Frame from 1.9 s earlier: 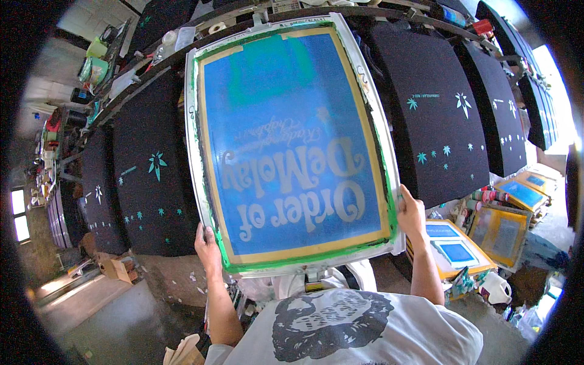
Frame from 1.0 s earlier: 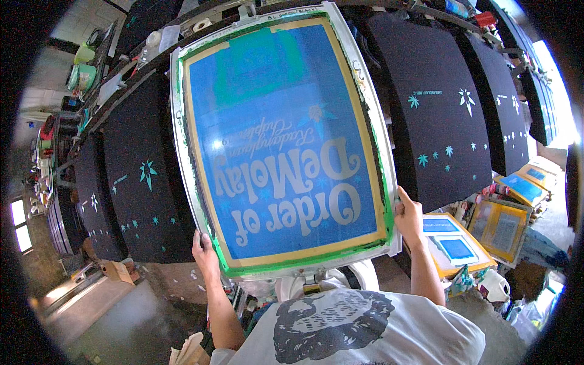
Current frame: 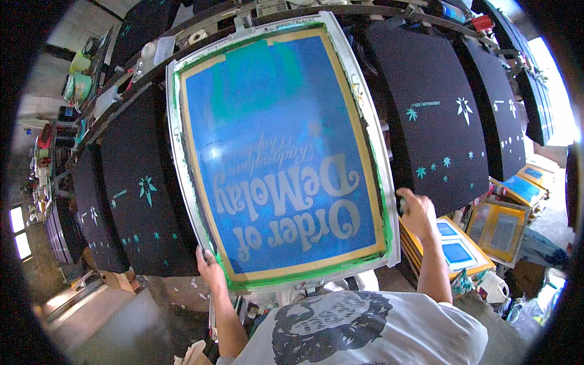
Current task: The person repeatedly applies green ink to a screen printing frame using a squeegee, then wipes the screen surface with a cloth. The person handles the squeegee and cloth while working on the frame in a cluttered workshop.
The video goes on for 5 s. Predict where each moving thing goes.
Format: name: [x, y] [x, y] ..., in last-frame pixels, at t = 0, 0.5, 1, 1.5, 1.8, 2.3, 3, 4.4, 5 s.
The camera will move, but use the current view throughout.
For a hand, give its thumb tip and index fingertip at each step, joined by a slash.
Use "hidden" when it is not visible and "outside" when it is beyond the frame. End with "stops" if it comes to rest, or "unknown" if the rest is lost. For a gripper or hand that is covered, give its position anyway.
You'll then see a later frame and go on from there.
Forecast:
screen printing frame with blue mesh: [278, 151] [278, 141] [270, 131] [275, 127] [275, 125] [271, 132] [278, 150] [279, 148] [280, 145]
small dark metal pliers: [402, 204] [355, 7] outside outside [320, 0] outside [401, 218] hidden hidden
left hand: [206, 250]/[199, 245] [215, 216]/[205, 200] [273, 83]/[271, 68] [280, 49]/[274, 32] [282, 47]/[277, 31] [275, 50]/[274, 34] [210, 244]/[200, 236] [228, 213]/[220, 200] [296, 164]/[290, 144]
right hand: [409, 203]/[402, 190] [361, 1]/outside outside [324, 2]/outside [322, 2]/outside outside [400, 212]/[401, 205] [398, 217]/[396, 205] [399, 221]/[396, 205]

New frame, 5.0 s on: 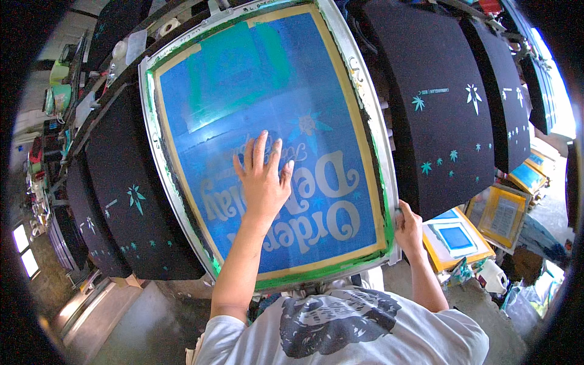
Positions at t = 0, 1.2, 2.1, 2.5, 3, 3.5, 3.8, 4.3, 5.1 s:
screen printing frame with blue mesh: [269, 139] [266, 141] [267, 136] [267, 137] [266, 137] [267, 136] [267, 138] [265, 144] [268, 153]
left hand: [288, 164]/[279, 142] [309, 160]/[290, 132] unknown
right hand: [400, 216]/[397, 200] [332, 136]/[324, 105] [332, 138]/[324, 106] [331, 137]/[324, 106] [331, 136]/[323, 105] [331, 136]/[323, 105] [331, 136]/[323, 105] [332, 133]/[323, 102] [370, 186]/[374, 162]

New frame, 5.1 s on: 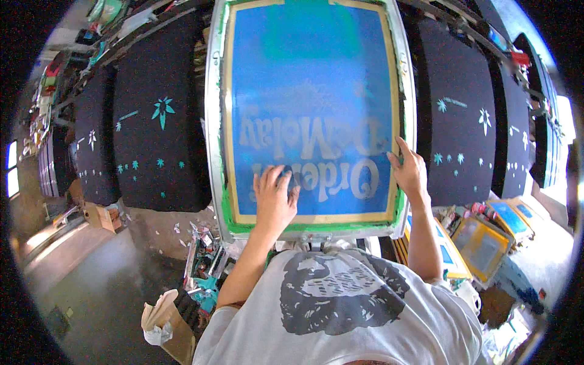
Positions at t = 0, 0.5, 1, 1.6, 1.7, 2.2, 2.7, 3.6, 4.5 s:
screen printing frame with blue mesh: [310, 105] [314, 117] [315, 111] [317, 104] [318, 101] stops
left hand: [294, 190]/[288, 174] [296, 200]/[290, 186] [298, 203]/[293, 189] [345, 146]/[345, 125] [351, 134]/[348, 111] [348, 128]/[343, 105] stops
right hand: [390, 156]/[398, 138] [387, 185]/[395, 170] [385, 188]/[391, 175] [378, 133]/[381, 116] [377, 121]/[379, 104] [372, 118]/[373, 102] stops

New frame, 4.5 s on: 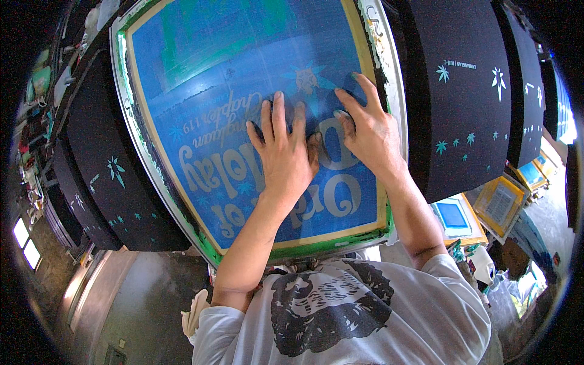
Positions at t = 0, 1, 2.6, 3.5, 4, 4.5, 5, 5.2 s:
screen printing frame with blue mesh: [257, 109] [255, 107] [255, 110] [228, 93] [215, 96] [215, 91] [221, 92] [234, 101]
small dark metal pliers: hidden hidden hidden outside [113, 4] [110, 7] hidden [201, 10]
left hand: [315, 136]/[298, 109] [305, 147]/[296, 114] [286, 154]/[277, 127] [172, 156]/[154, 147] [176, 160]/[152, 151] [167, 141]/[148, 127] stops
right hand: [344, 119]/[340, 94] [346, 118]/[340, 93] [349, 117]/[346, 92] outside [118, 3]/outside [113, 7]/[107, 1] unknown

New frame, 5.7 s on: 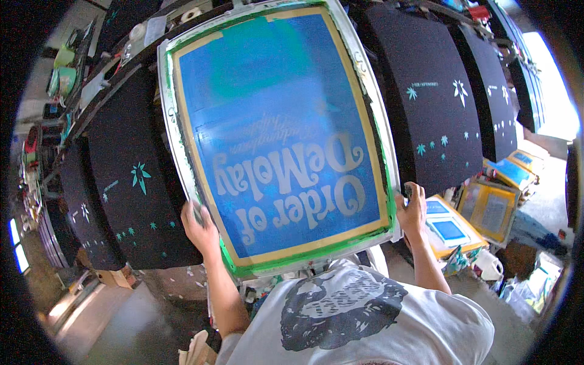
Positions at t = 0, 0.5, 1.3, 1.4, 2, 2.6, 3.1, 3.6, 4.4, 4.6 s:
screen printing frame with blue mesh: [278, 130] [282, 136] [282, 131] [282, 132] [282, 123] [279, 120] [281, 118] [270, 118] [246, 116] [247, 115]
small dark metal pliers: [406, 195] [406, 210] [406, 212] [404, 209] [393, 168] [383, 158] [386, 157] [310, 57] [152, 32] [158, 27]
left hand: [202, 208]/[190, 200] [219, 242]/[202, 233] [216, 245]/[200, 234] [217, 237]/[201, 225] [250, 174]/[246, 160] [275, 177]/[269, 159] [222, 201]/[212, 190] [201, 202]/[191, 191] [217, 205]/[197, 187] [217, 206]/[198, 187]
right hand: [399, 194]/[407, 184] [401, 206]/[403, 201] [400, 207]/[401, 200] [400, 203]/[401, 194] [390, 167]/[394, 146] [383, 161]/[387, 139] [384, 161]/[388, 138] [304, 57]/[309, 59] [153, 33]/[149, 29] [156, 32]/[155, 25]

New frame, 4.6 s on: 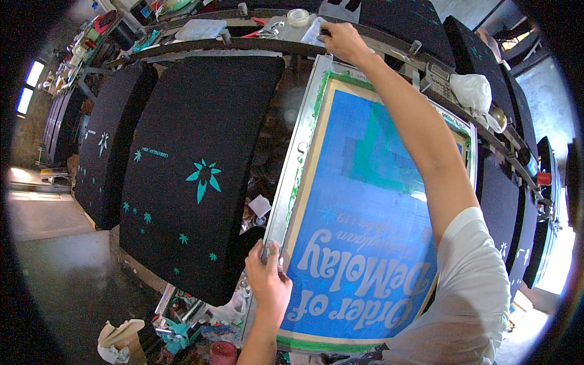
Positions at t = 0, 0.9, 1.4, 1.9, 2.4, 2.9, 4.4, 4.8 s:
screen printing frame with blue mesh: [367, 205] [375, 217] [366, 226] [377, 237] [379, 239] [368, 230] [381, 228] [384, 227]
small dark metal pliers: [324, 34] [432, 89] [436, 315] [418, 333] [420, 335] [416, 331] [434, 311] [438, 306]
left hand: [276, 268]/[274, 242] [266, 257]/[266, 239] [257, 287]/[245, 267] [256, 290]/[244, 272] [255, 290]/[243, 272] [254, 286]/[243, 270] [297, 255]/[296, 240] [297, 257]/[297, 242]
right hand: [321, 37]/[322, 28] [433, 78]/[436, 67] [437, 308]/[440, 301] [419, 327]/[421, 318] [421, 327]/[423, 319] [416, 327]/[421, 317] [433, 306]/[437, 296] [437, 301]/[442, 290]

